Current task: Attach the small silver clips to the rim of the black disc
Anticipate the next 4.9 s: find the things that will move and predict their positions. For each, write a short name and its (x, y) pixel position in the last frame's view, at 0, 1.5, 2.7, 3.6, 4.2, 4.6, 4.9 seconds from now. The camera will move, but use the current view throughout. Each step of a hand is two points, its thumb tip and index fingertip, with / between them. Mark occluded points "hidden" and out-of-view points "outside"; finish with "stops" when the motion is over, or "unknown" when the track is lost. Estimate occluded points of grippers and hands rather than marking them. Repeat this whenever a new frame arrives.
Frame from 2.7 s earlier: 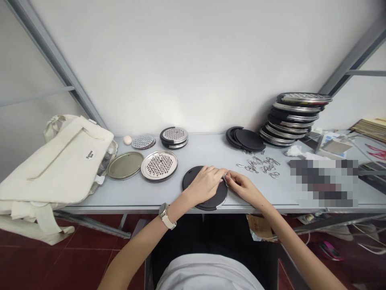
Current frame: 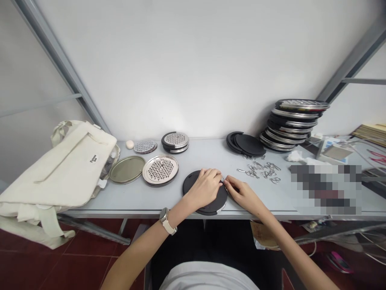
right hand: (225, 182)/(231, 191) (229, 177)/(236, 187) (227, 182)/(230, 188) (225, 185)/(227, 191) (225, 183)/(223, 190) (226, 182)/(230, 191) (226, 181)/(228, 189)

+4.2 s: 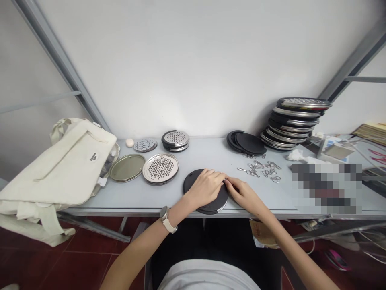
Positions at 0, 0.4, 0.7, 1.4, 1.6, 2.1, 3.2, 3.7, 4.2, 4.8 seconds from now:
left hand: (222, 182)/(227, 182) (222, 183)/(225, 181) (222, 182)/(225, 179) (223, 182)/(223, 181) (222, 183)/(224, 179) (222, 182)/(229, 176) stops
right hand: (225, 182)/(224, 188) (226, 181)/(230, 190) (227, 180)/(228, 187) (228, 179)/(230, 188) (228, 179)/(231, 188) (226, 180)/(231, 188) (228, 178)/(233, 188) (228, 178)/(232, 187) (226, 180)/(230, 189) (225, 181)/(228, 191)

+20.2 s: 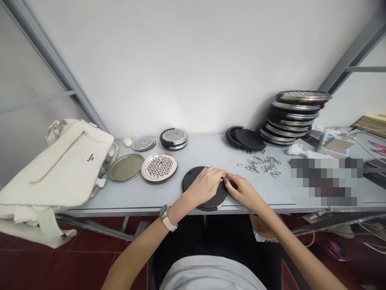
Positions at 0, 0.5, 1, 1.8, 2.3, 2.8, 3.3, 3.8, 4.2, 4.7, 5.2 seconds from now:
right hand: (226, 181)/(230, 187) (226, 179)/(228, 186) (226, 177)/(226, 184) (226, 177)/(225, 184) (225, 177)/(223, 183) (225, 177)/(222, 183) (225, 177)/(222, 183) (225, 178)/(221, 182) (225, 178)/(221, 182) (226, 177)/(224, 184) (226, 177)/(228, 186)

